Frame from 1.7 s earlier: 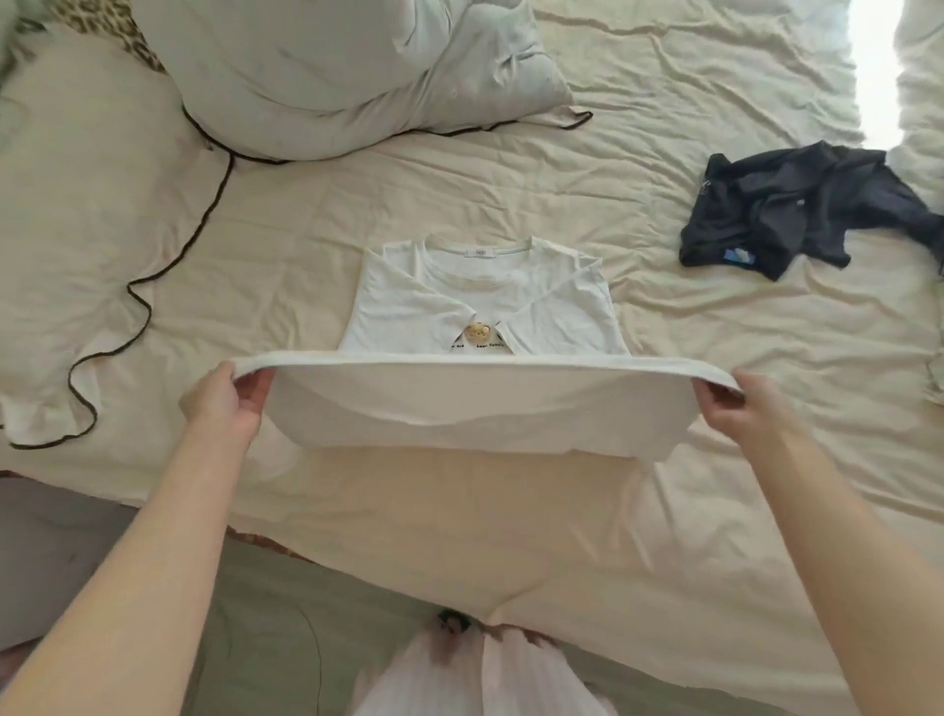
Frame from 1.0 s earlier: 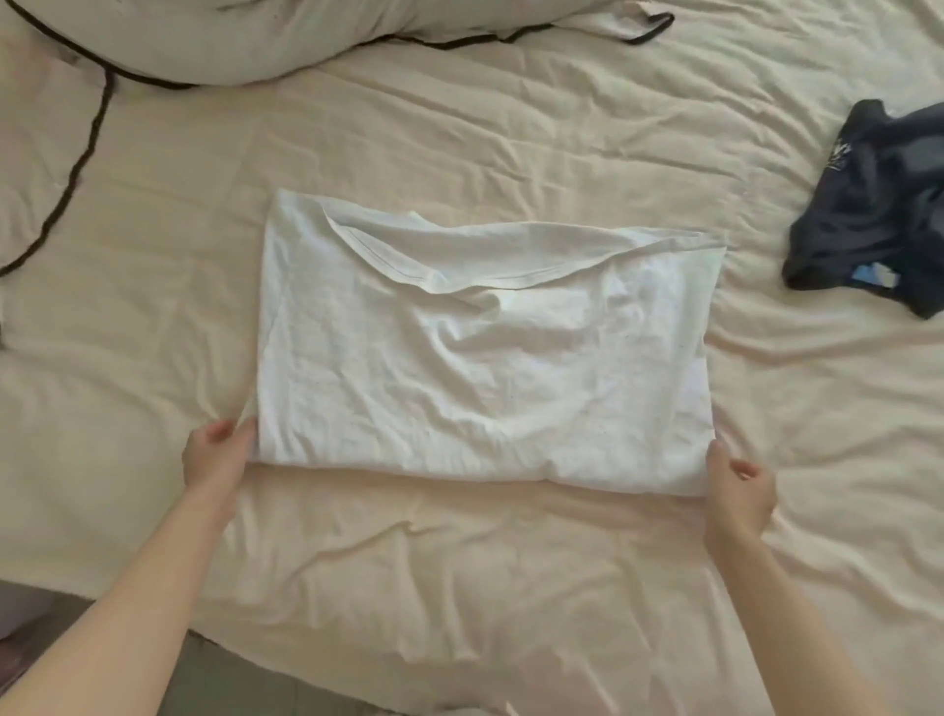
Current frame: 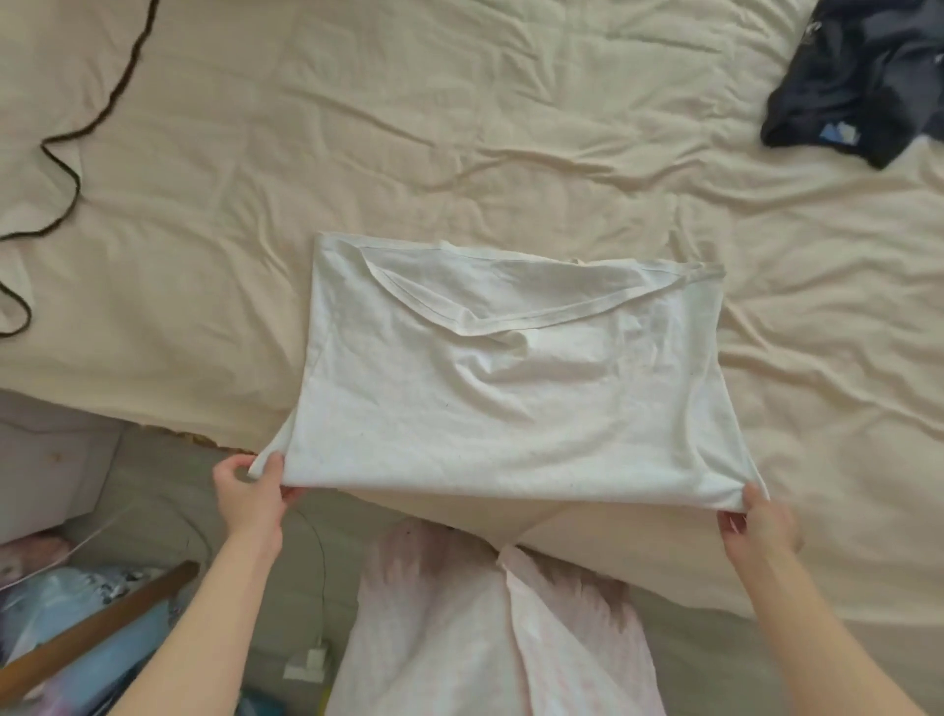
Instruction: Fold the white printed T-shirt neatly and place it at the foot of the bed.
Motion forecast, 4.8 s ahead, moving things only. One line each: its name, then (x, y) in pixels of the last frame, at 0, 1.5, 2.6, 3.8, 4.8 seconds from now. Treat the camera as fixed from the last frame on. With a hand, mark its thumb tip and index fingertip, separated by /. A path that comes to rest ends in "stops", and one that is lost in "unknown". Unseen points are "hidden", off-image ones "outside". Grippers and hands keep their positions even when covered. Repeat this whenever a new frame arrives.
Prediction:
white printed T-shirt: (510, 378) (510, 370) (517, 388) (515, 374) (620, 386)
left hand: (275, 456)/(255, 454) (291, 463)/(287, 461) (368, 256)/(368, 275) (317, 435)/(323, 458) (678, 517)/(689, 475)
right hand: (743, 487)/(752, 484) (747, 502)/(738, 501) (651, 281)/(645, 305) (471, 464)/(474, 422) (746, 460)/(696, 454)

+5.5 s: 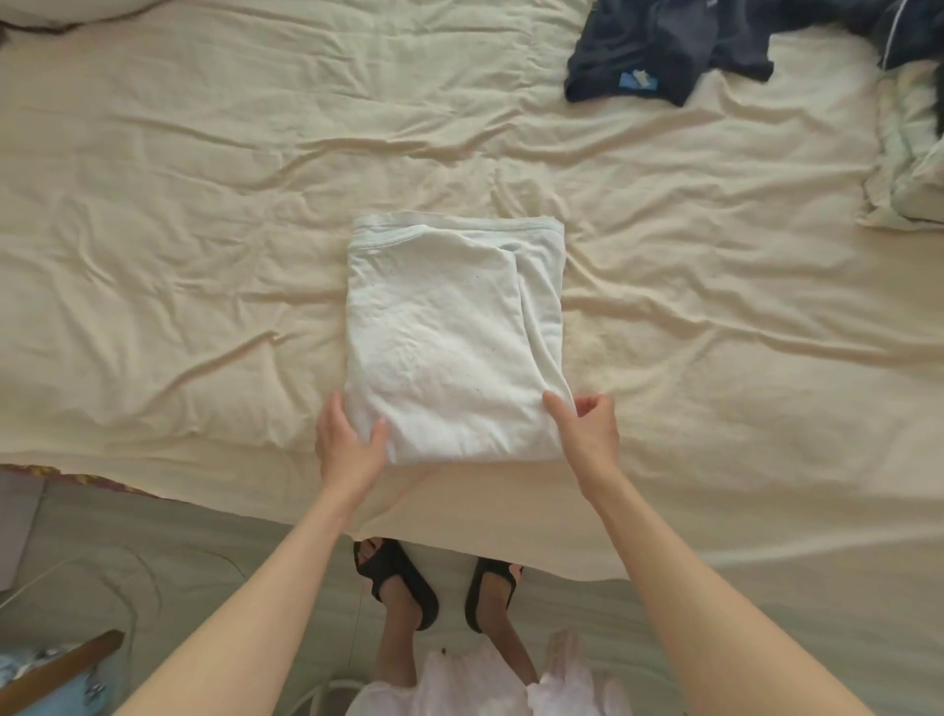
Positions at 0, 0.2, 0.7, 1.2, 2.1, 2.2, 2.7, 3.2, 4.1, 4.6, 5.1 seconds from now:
white printed T-shirt: (457, 340) (456, 339) (462, 405) (458, 348) (462, 360) (461, 359) (529, 453) outside outside outside outside
left hand: (380, 415)/(336, 390) (370, 405)/(366, 412) (342, 464)/(349, 464) (407, 351)/(402, 305) (368, 336)/(369, 345) (365, 338)/(365, 344) (416, 400)/(414, 398) outside outside outside outside
right hand: (549, 393)/(570, 402) (532, 405)/(535, 410) (566, 453)/(562, 456) (479, 361)/(479, 317) (542, 360)/(544, 354) (544, 368)/(545, 354) (654, 483)/(658, 450) outside unknown

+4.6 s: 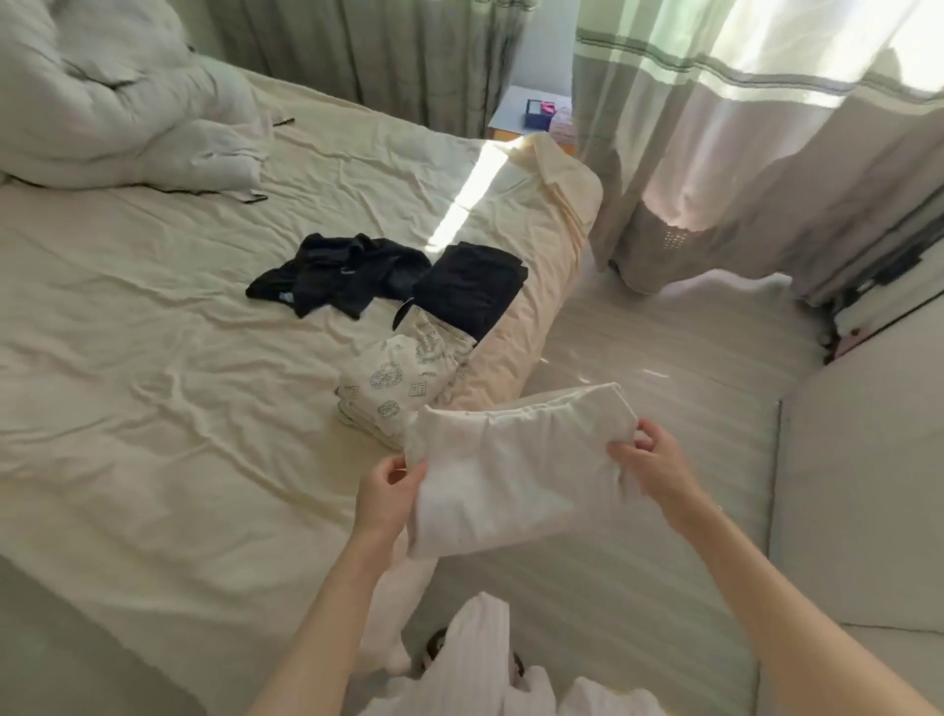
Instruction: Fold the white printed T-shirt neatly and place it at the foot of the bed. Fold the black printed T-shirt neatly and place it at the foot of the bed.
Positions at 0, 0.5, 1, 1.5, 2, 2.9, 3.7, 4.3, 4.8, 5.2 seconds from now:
white printed T-shirt: (519, 469) (482, 332) (402, 350) (400, 355) (406, 359) stops
black printed T-shirt: (339, 273) (339, 273) (339, 273) (339, 273) (339, 273) (344, 267) (157, 217) (122, 352) (167, 335) (157, 334)
left hand: (425, 461)/(426, 464) (410, 349)/(412, 352) (344, 376)/(348, 384) (343, 388)/(324, 392) (404, 352)/(374, 346) (335, 293)/(310, 281) (11, 119)/(14, 139) outside (40, 232)/(16, 202) outside
right hand: (612, 453)/(613, 437) (540, 279)/(537, 266) (441, 289)/(436, 286) (436, 294)/(433, 293) (422, 315)/(411, 307) (337, 213)/(332, 220) outside (145, 346)/(151, 347) (13, 199)/(16, 219) (153, 287)/(169, 265)

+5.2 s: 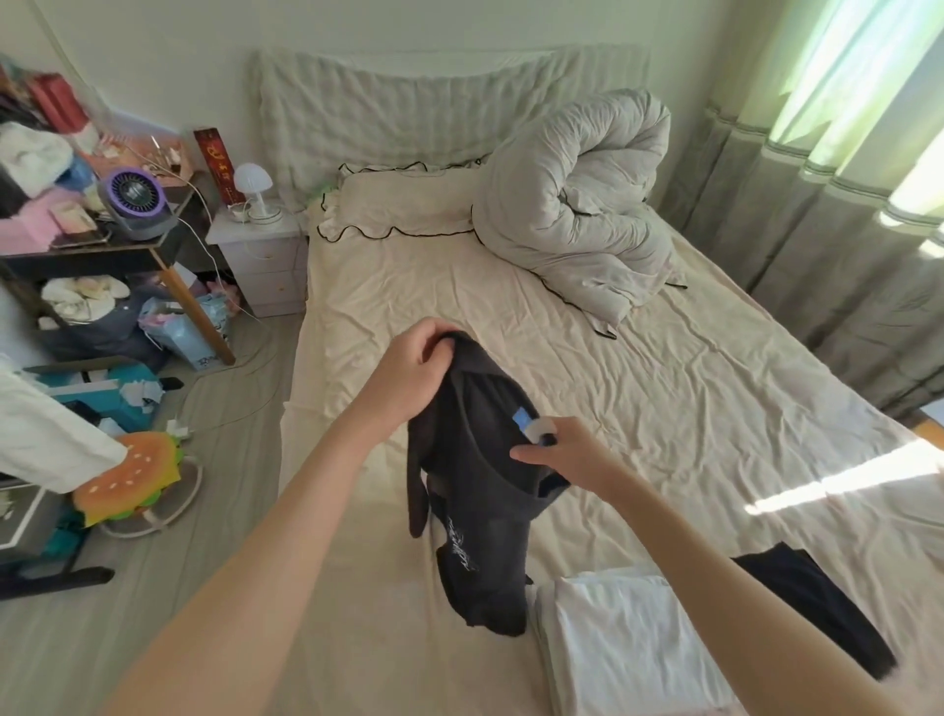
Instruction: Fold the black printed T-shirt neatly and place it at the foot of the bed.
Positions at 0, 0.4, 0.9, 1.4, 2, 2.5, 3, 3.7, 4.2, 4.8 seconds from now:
black printed T-shirt: (479, 480) (466, 447) (485, 385) (466, 361) (436, 409) (440, 448) (439, 445) (453, 458) (457, 466) (443, 430)
left hand: (448, 336)/(470, 334) (397, 339)/(405, 336) (268, 221)/(281, 202) (316, 180)/(312, 170) (375, 338)/(375, 321) (359, 485)/(345, 488) (339, 551)/(342, 548) (346, 551)/(324, 551) (355, 420)/(342, 442) (351, 355)/(344, 352)
right hand: (511, 454)/(539, 455) (589, 371)/(582, 368) (621, 240)/(627, 259) (569, 192)/(585, 211) (470, 324)/(484, 313) (519, 486)/(536, 472) (545, 528)/(550, 534) (570, 497)/(590, 490) (420, 482)/(425, 453) (421, 483)/(424, 457)

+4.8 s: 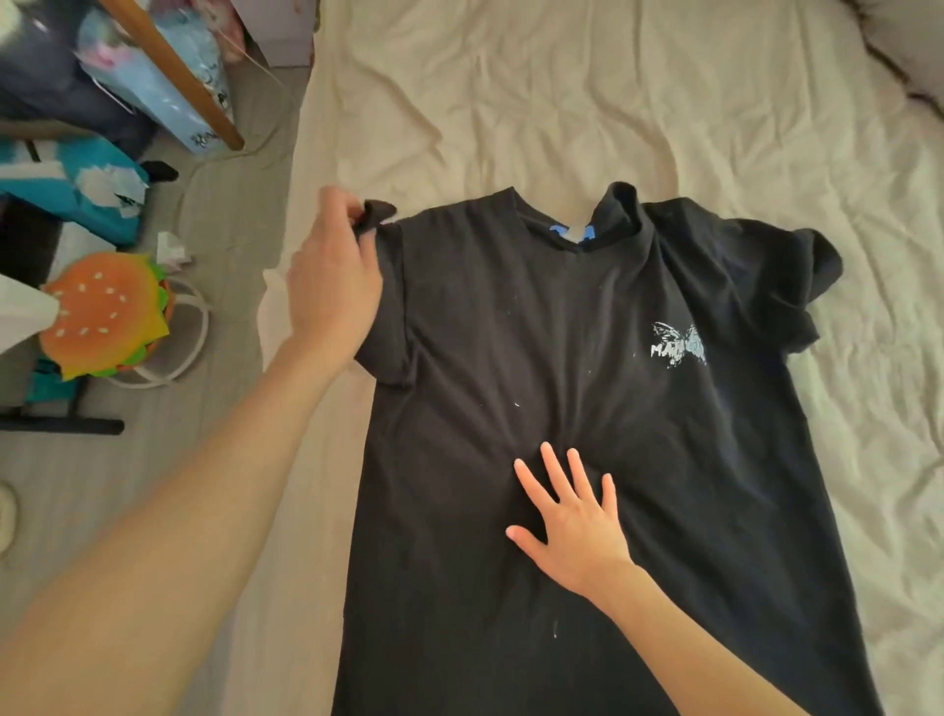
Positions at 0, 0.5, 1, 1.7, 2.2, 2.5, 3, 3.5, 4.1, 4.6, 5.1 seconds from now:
black printed T-shirt: (590, 472) (584, 454) (531, 438) (554, 441) (574, 443) (563, 436) (579, 416) (579, 418) (556, 448) (585, 438) (582, 429)
left hand: (371, 218)/(353, 204) (433, 397)/(417, 347) (377, 377)/(378, 370) (461, 418)/(463, 384) (492, 401)/(479, 392) (619, 393)/(612, 349) (619, 388)/(611, 343) (617, 389)/(609, 344) (577, 343)/(590, 319) (718, 230)/(672, 230) (737, 241)/(718, 218)
right hand: (509, 519)/(521, 453) (543, 343)/(551, 325) (421, 253)/(450, 229) (493, 350)/(496, 298) (599, 302)/(584, 302) (820, 324)/(833, 343) (801, 329)/(814, 309) (847, 316)/(840, 323) (711, 430)/(689, 396) (776, 382)/(759, 410) (777, 364)/(735, 376)

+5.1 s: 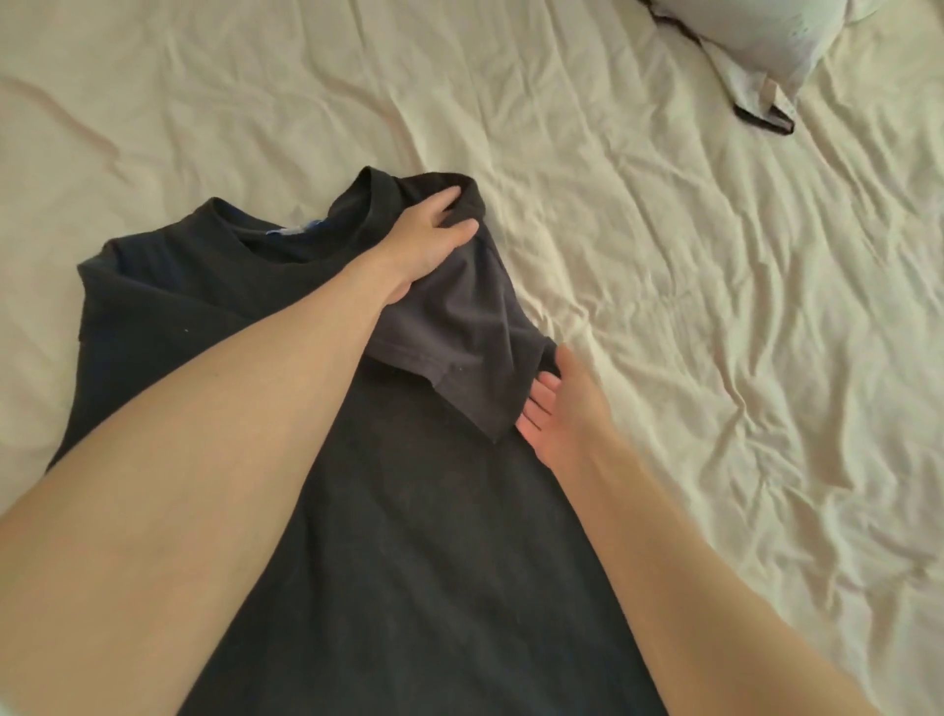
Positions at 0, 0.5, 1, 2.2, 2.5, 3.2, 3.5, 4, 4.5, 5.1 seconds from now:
black printed T-shirt: (361, 472) (354, 473) (349, 502) (339, 631) outside outside (301, 502) (335, 468) (326, 648) (515, 615)
left hand: (477, 217)/(465, 192) (418, 261)/(398, 269) (366, 343)/(343, 308) outside outside outside outside (70, 662)/(103, 643) outside outside/(557, 701)
right hand: (549, 349)/(522, 368) (492, 378)/(499, 381) (496, 460)/(502, 455) outside outside (872, 607)/(830, 611) (623, 394)/(602, 381) (605, 538)/(599, 526) outside (657, 655)/(630, 671)

